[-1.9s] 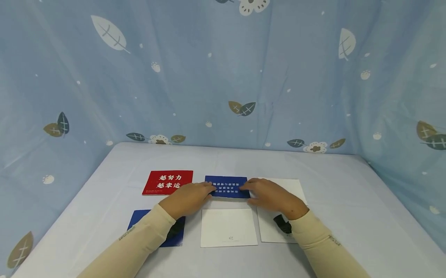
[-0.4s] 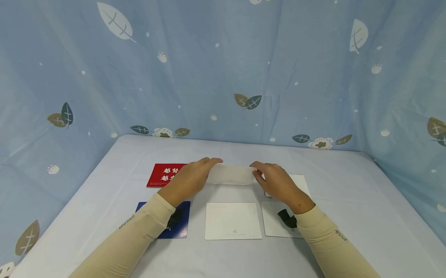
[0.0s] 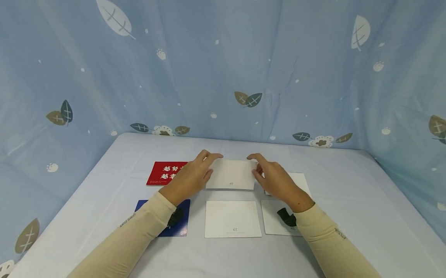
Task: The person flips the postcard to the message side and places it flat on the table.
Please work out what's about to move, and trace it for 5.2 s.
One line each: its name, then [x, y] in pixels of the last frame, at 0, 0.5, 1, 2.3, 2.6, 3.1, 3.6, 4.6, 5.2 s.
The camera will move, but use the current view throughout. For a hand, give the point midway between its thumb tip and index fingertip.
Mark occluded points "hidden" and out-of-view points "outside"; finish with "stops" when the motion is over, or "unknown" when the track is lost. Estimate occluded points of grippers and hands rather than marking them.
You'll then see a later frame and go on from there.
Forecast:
left hand: [217, 167] [217, 174] [217, 179] [217, 187] [216, 188] [217, 188] [217, 189] [172, 206] [157, 229]
right hand: [249, 167] [251, 170] [248, 177] [247, 183] [248, 184] [248, 186] [244, 189] [240, 191] [198, 218]

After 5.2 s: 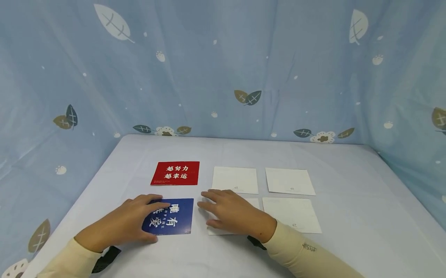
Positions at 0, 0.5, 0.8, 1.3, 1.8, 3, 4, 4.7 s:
blue postcard with large white characters and white back: [166, 216] [166, 216] [167, 216] [174, 214] [177, 211] [175, 205] [174, 201] [175, 205]
left hand: [162, 228] [172, 225] [173, 225] [176, 223] [175, 223] [155, 214] [159, 202] [160, 197]

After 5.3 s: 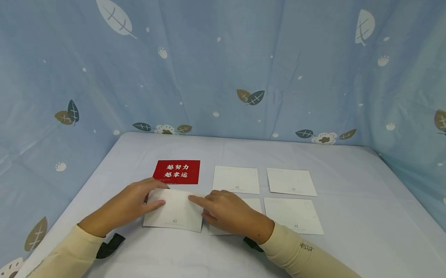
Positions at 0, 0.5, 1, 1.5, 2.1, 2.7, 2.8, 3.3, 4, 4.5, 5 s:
left hand: [163, 199] [166, 203] [167, 207] [166, 212] [165, 212] [165, 199] [165, 191] [164, 178] [165, 182] stops
right hand: [194, 209] [197, 211] [196, 223] [197, 227] [197, 226] [197, 225] [197, 225] [198, 225] [197, 224] [202, 194] [204, 183]

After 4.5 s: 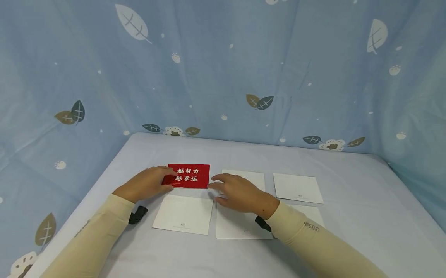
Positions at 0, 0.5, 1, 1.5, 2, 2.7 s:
left hand: [171, 185] [173, 185] [177, 180] [175, 171] [173, 168] [173, 166]
right hand: [210, 196] [211, 185] [211, 185] [211, 180] [212, 180] [211, 173]

